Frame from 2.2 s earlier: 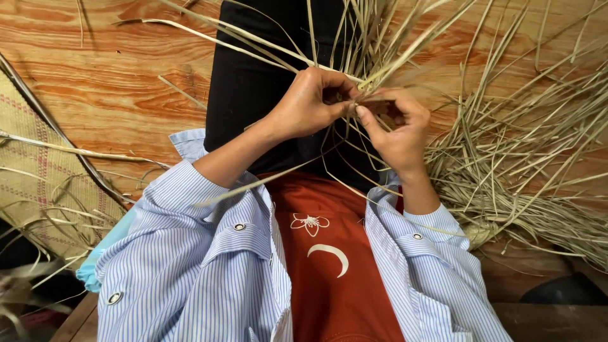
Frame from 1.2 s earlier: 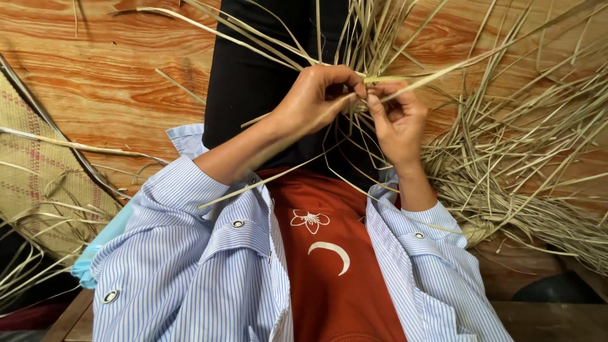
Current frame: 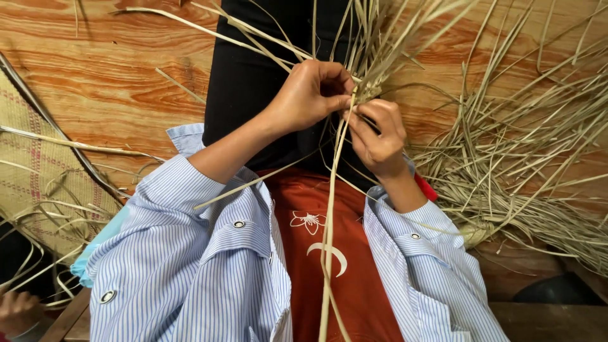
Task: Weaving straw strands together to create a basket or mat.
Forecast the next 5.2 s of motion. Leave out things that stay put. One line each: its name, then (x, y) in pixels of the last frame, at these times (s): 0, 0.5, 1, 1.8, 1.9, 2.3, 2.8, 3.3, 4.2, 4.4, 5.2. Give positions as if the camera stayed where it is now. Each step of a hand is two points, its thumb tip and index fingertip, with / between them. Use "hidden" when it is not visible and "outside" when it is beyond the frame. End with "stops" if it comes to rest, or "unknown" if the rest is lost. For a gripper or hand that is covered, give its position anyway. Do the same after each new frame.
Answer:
left hand: (352, 104)/(351, 96) (353, 105)/(352, 80) (354, 103)/(349, 84) (353, 106)/(349, 84) (355, 103)/(346, 83) (355, 109)/(348, 82) (354, 104)/(342, 74) (361, 113)/(354, 88) (360, 111)/(346, 92) (358, 112)/(346, 92) (359, 97)/(351, 75)
right hand: (348, 116)/(349, 110) (363, 93)/(361, 88) (367, 94)/(371, 87) (368, 96)/(378, 71) (369, 102)/(375, 96) (352, 129)/(350, 121) (371, 182)/(359, 165) (394, 116)/(395, 104) (456, 117)/(473, 111) (349, 127)/(389, 89) (340, 108)/(374, 91)

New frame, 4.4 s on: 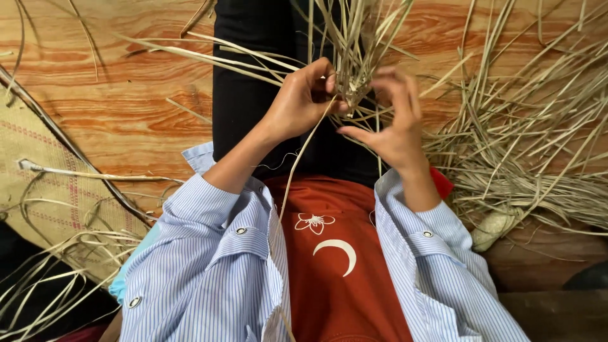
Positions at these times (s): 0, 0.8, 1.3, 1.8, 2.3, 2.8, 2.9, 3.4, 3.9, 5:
partly woven straw piece with long loose strands: (352, 92) (345, 95) (342, 98) (341, 96) (344, 88) (340, 92) (340, 92) (340, 90) (337, 86) (344, 92)
left hand: (344, 110)/(328, 93) (339, 95)/(328, 76) (338, 111)/(325, 102) (333, 103)/(336, 99) (327, 99)/(325, 100) (330, 108)/(324, 92) (328, 106)/(319, 88) (323, 99)/(314, 85) (340, 109)/(312, 86) (336, 107)/(324, 92)
right hand: (340, 126)/(372, 84) (329, 109)/(357, 88) (335, 99)/(351, 94) (327, 115)/(351, 93) (335, 113)/(345, 96) (345, 109)/(346, 100) (345, 109)/(345, 100) (345, 105)/(347, 95) (347, 96)/(352, 86) (343, 108)/(344, 100)

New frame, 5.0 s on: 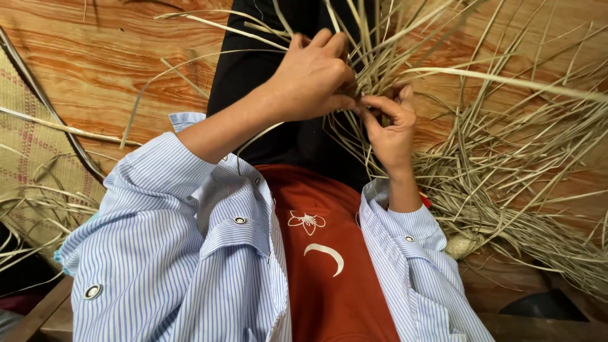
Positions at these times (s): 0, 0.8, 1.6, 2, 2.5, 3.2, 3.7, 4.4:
left hand: (351, 106)/(343, 88) (339, 107)/(347, 99) (354, 101)/(347, 96) (354, 98)/(350, 94) (344, 101)/(345, 96) (347, 97)/(357, 92) (348, 97)/(353, 94) (350, 98)/(352, 90)
right hand: (356, 109)/(360, 101) (364, 115)/(394, 91) (366, 112)/(392, 84) (362, 105)/(388, 80) (355, 103)/(381, 65) (388, 85)/(399, 61) (371, 79)/(407, 34) (365, 88)/(398, 42)

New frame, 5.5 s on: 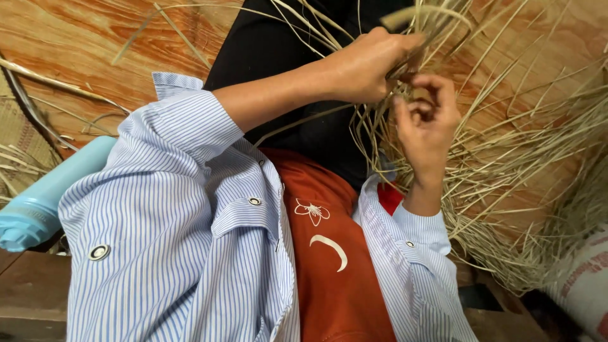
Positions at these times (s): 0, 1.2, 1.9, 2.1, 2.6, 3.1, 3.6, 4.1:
partly woven straw piece with long loose strands: (399, 85) (380, 104) (375, 102) (375, 102) (382, 102) (376, 106) (378, 111) (375, 107)
left hand: (387, 79)/(408, 67) (360, 83)/(358, 75) (354, 86)/(352, 83) (366, 92)/(376, 88) (365, 97)/(370, 95) (362, 98)/(365, 103) (370, 112)/(365, 112) (360, 110)/(357, 104)
right hand: (396, 99)/(416, 78) (379, 104)/(386, 107) (374, 114)/(377, 113) (378, 110)/(378, 107) (382, 95)/(384, 100) (373, 114)/(373, 109) (370, 125)/(376, 109) (362, 125)/(366, 115)

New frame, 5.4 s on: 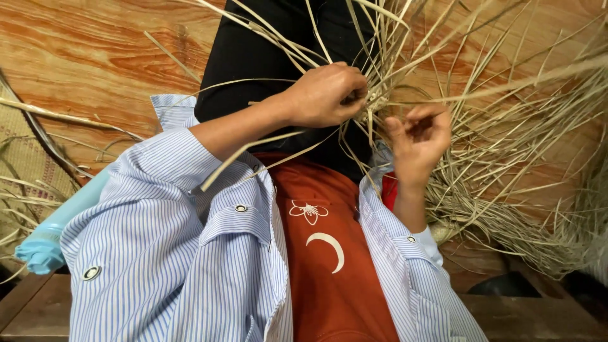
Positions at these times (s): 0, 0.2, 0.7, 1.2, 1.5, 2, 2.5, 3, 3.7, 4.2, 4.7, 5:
partly woven straw piece with long loose strands: (373, 98) (376, 100) (371, 109) (374, 112) (371, 113) (364, 123) (364, 126) (365, 124) (356, 121) (355, 130) (355, 126) (355, 125)
left hand: (356, 104)/(353, 101) (359, 110)/(353, 105) (356, 122)/(351, 116) (364, 135)/(359, 121) (358, 135)/(353, 132) (345, 146)/(348, 132) (345, 149)/(348, 141) (347, 150)/(344, 144) (348, 142)/(356, 138) (332, 142)/(345, 140) (337, 136)/(344, 131) (338, 136)/(342, 132)
right hand: (388, 116)/(412, 109) (371, 112)/(379, 105) (432, 113)/(439, 120) (327, 200)/(329, 200) (358, 172)/(357, 178) (360, 157)/(357, 168) (347, 151)/(354, 152) (371, 135)/(368, 132) (353, 132)/(356, 119) unknown

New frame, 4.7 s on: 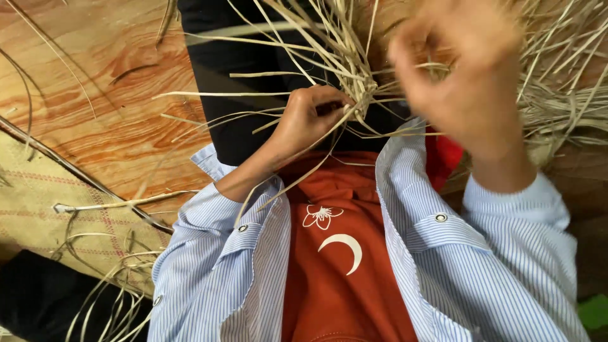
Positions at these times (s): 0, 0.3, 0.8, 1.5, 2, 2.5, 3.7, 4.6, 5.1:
right hand: (386, 70)/(395, 69) (365, 114)/(365, 112) (360, 118)/(363, 114) (355, 114)/(363, 107) (354, 99)/(365, 91) (329, 73)/(339, 68) unknown

